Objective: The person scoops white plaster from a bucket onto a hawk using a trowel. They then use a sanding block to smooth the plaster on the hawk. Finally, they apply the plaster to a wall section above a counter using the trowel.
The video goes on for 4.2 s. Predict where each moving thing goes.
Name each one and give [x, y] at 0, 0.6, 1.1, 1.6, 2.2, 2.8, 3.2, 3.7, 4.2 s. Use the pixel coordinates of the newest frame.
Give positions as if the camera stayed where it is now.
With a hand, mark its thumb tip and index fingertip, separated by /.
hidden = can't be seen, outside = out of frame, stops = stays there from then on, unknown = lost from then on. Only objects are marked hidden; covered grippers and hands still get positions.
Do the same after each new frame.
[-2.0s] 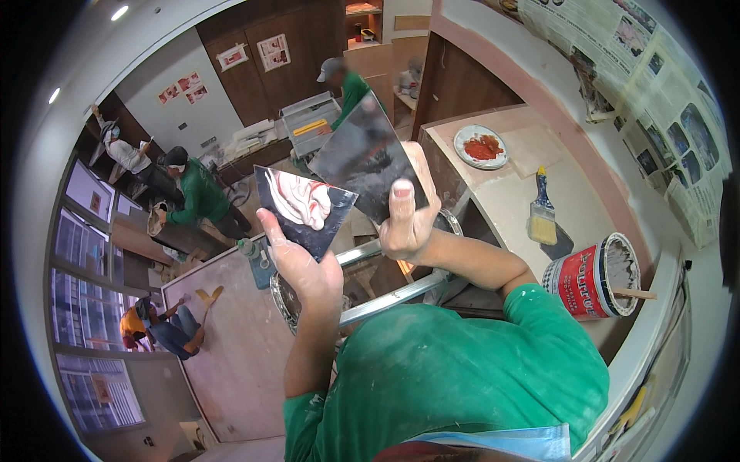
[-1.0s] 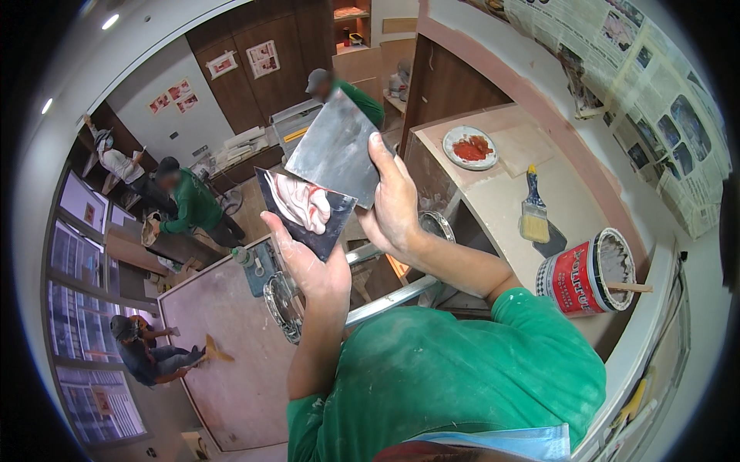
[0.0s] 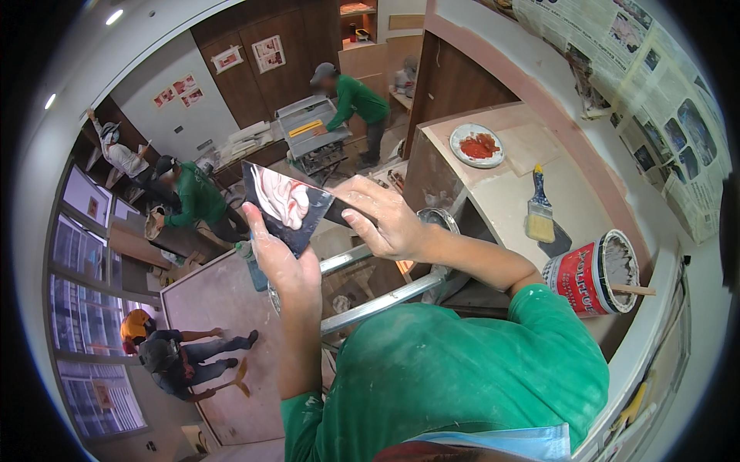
dark metal putty scraper blade: [289, 206] [324, 202] [288, 238] [298, 206] [265, 205] [330, 229] [320, 233] [321, 246] [320, 245]
grey metal putty scraper blade: [338, 208] [328, 173] [332, 169] [305, 260] [349, 198] [390, 133] [366, 257] [356, 160] [329, 185]
left hand: [243, 208]/[264, 187] [281, 195]/[304, 180] [326, 225]/[315, 237] [280, 224]/[300, 216] [231, 235]/[238, 218] [278, 235]/[304, 224] [292, 218]/[325, 202] [284, 226]/[302, 220] [288, 224]/[306, 223]
right hand: [346, 220]/[332, 196] [341, 162]/[332, 177] [349, 149]/[333, 154] [335, 224]/[317, 218] [361, 192]/[350, 187] [417, 136]/[389, 123] [393, 264]/[372, 265] [384, 180]/[349, 182] [373, 217]/[342, 220]

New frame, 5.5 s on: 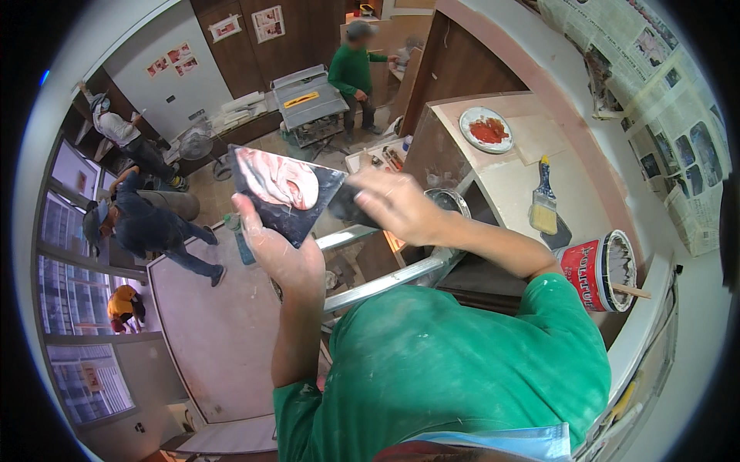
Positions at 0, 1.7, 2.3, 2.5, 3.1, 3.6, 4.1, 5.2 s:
dark metal putty scraper blade: [286, 193] [328, 234] [318, 234] [307, 241] [319, 235] [307, 201] [262, 197] [341, 236]
grey metal putty scraper blade: [345, 201] [370, 151] [332, 161] [320, 182] [366, 153] [342, 188] [361, 184] [363, 166]
left hand: [233, 203]/[251, 178] [283, 207]/[311, 190] [275, 210]/[291, 203] [266, 212]/[284, 199] [269, 223]/[292, 199] [257, 205]/[276, 175] [231, 246]/[246, 228] [294, 214]/[317, 197]
right hand: [366, 193]/[351, 174] [400, 184]/[364, 178] [383, 207]/[338, 215] [375, 215]/[329, 221] [397, 180]/[357, 168] [358, 210]/[325, 179] [380, 166]/[360, 165] [391, 194]/[360, 184]

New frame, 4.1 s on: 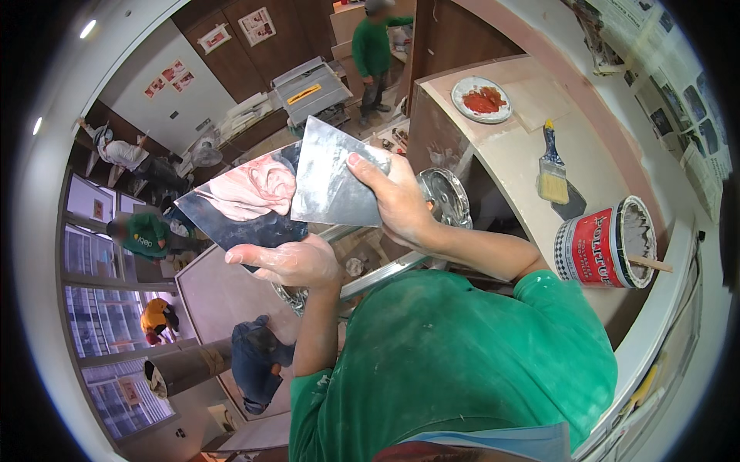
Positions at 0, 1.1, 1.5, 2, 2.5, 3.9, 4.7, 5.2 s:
dark metal putty scraper blade: [249, 206] [327, 233] [310, 221] [324, 219] [330, 226] [301, 200] [320, 221] [309, 220]
grey metal putty scraper blade: [338, 179] [334, 161] [333, 164] [331, 168] [348, 145] [343, 160] [350, 187] [332, 155]
left hand: [221, 257]/[241, 235] [278, 218]/[300, 197] [271, 215]/[287, 207] [285, 200]/[306, 194] [282, 209]/[305, 185] [290, 223]/[296, 201] [277, 203]/[313, 176] [271, 202]/[293, 194]
right hand: [352, 158]/[336, 159] [369, 185]/[332, 180] [377, 173]/[329, 188] [377, 181]/[335, 190] [386, 171]/[341, 165] [353, 141]/[337, 145] [375, 212]/[348, 216] [373, 178]/[331, 187]

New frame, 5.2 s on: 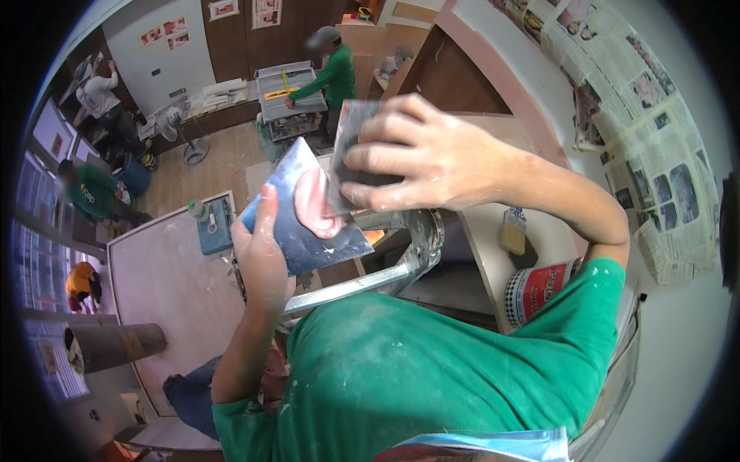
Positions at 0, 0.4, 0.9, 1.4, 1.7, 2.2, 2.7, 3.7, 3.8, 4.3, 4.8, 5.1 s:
dark metal putty scraper blade: [301, 216] [303, 221] [293, 231] [281, 190] [294, 188] [253, 172] [292, 180] [305, 170] [298, 201] [278, 167] [234, 157] [265, 158]
grey metal putty scraper blade: [361, 157] [338, 164] [335, 175] [375, 124] [375, 154] [376, 136] [341, 158] [353, 128] [348, 131] [301, 227] [338, 167] [334, 168]
left hand: [268, 186]/[288, 185] [267, 184]/[289, 186] [244, 198]/[284, 173] [223, 186]/[251, 163] [238, 178]/[266, 155] [198, 168]/[227, 143] [230, 171]/[263, 150] [295, 171]/[313, 184] [320, 195]/[315, 205] [259, 189]/[272, 174] [189, 190]/[203, 162] [235, 182]/[251, 193]
right hand: [391, 191]/[351, 188] [371, 213]/[335, 204] [360, 206]/[328, 195] [416, 134]/[387, 110] [412, 187]/[391, 137] [407, 154]/[382, 129] [365, 201]/[350, 162] [376, 120]/[347, 118] [376, 118]/[345, 114] [335, 196]/[308, 190] [360, 162]/[343, 161] [348, 158]/[334, 160]

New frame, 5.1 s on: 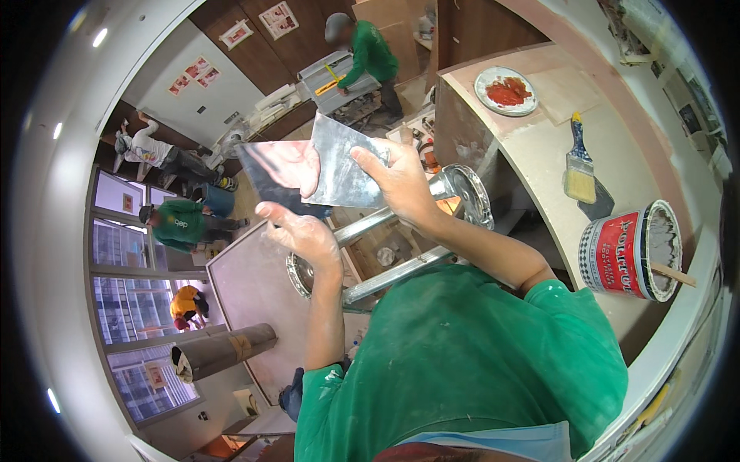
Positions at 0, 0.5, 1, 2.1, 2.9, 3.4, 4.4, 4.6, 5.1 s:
dark metal putty scraper blade: [286, 178] [322, 205] [333, 228] [337, 240] [270, 221] [274, 224] [268, 215] [272, 211] [232, 153]
grey metal putty scraper blade: [347, 166] [375, 122] [362, 210] [343, 216] [381, 152] [415, 140] [432, 155] [429, 155] [416, 163]
left hand: [261, 210]/[289, 208] [269, 215]/[301, 194] [295, 216]/[328, 191] [293, 218]/[328, 196] [233, 235]/[247, 210] [238, 224]/[250, 211] [271, 177]/[283, 169] [276, 165]/[287, 155] [268, 94]/[274, 81]
right hand: [355, 153]/[346, 157] [402, 123]/[376, 109] [384, 227]/[353, 233] [392, 239]/[344, 234] [415, 158]/[382, 144] [431, 150]/[429, 151] [443, 153]/[435, 155] [445, 152]/[434, 157] [426, 169]/[428, 190]

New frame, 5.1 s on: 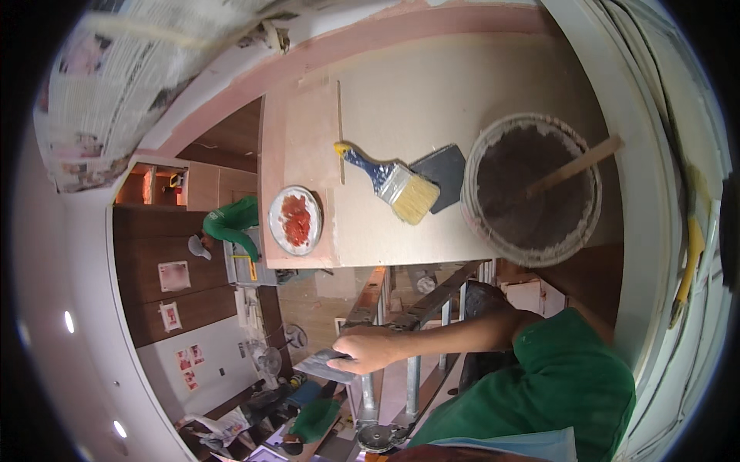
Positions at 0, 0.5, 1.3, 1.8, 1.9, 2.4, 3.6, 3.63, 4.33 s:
dark metal putty scraper blade: [276, 457] outside outside [244, 350] [255, 356] [291, 341] [248, 362] [249, 358] [256, 321]
grey metal putty scraper blade: [326, 366] [328, 361] [340, 335] [336, 332] [336, 332] [333, 330] [331, 279] [325, 274] [231, 269]
left hand: [248, 427]/[239, 415] [207, 459]/[194, 446] outside [203, 345]/[211, 322] [216, 352]/[225, 322] [248, 355]/[266, 323] [235, 376]/[237, 355] [236, 375]/[237, 354] [223, 333]/[243, 305]
right hand: [332, 366]/[351, 358] [337, 363]/[358, 359] [345, 332]/[359, 335] [335, 343]/[346, 336] [340, 345]/[353, 336] [340, 323]/[349, 319] [328, 277]/[338, 265] [321, 273]/[333, 258] [236, 287]/[243, 260]

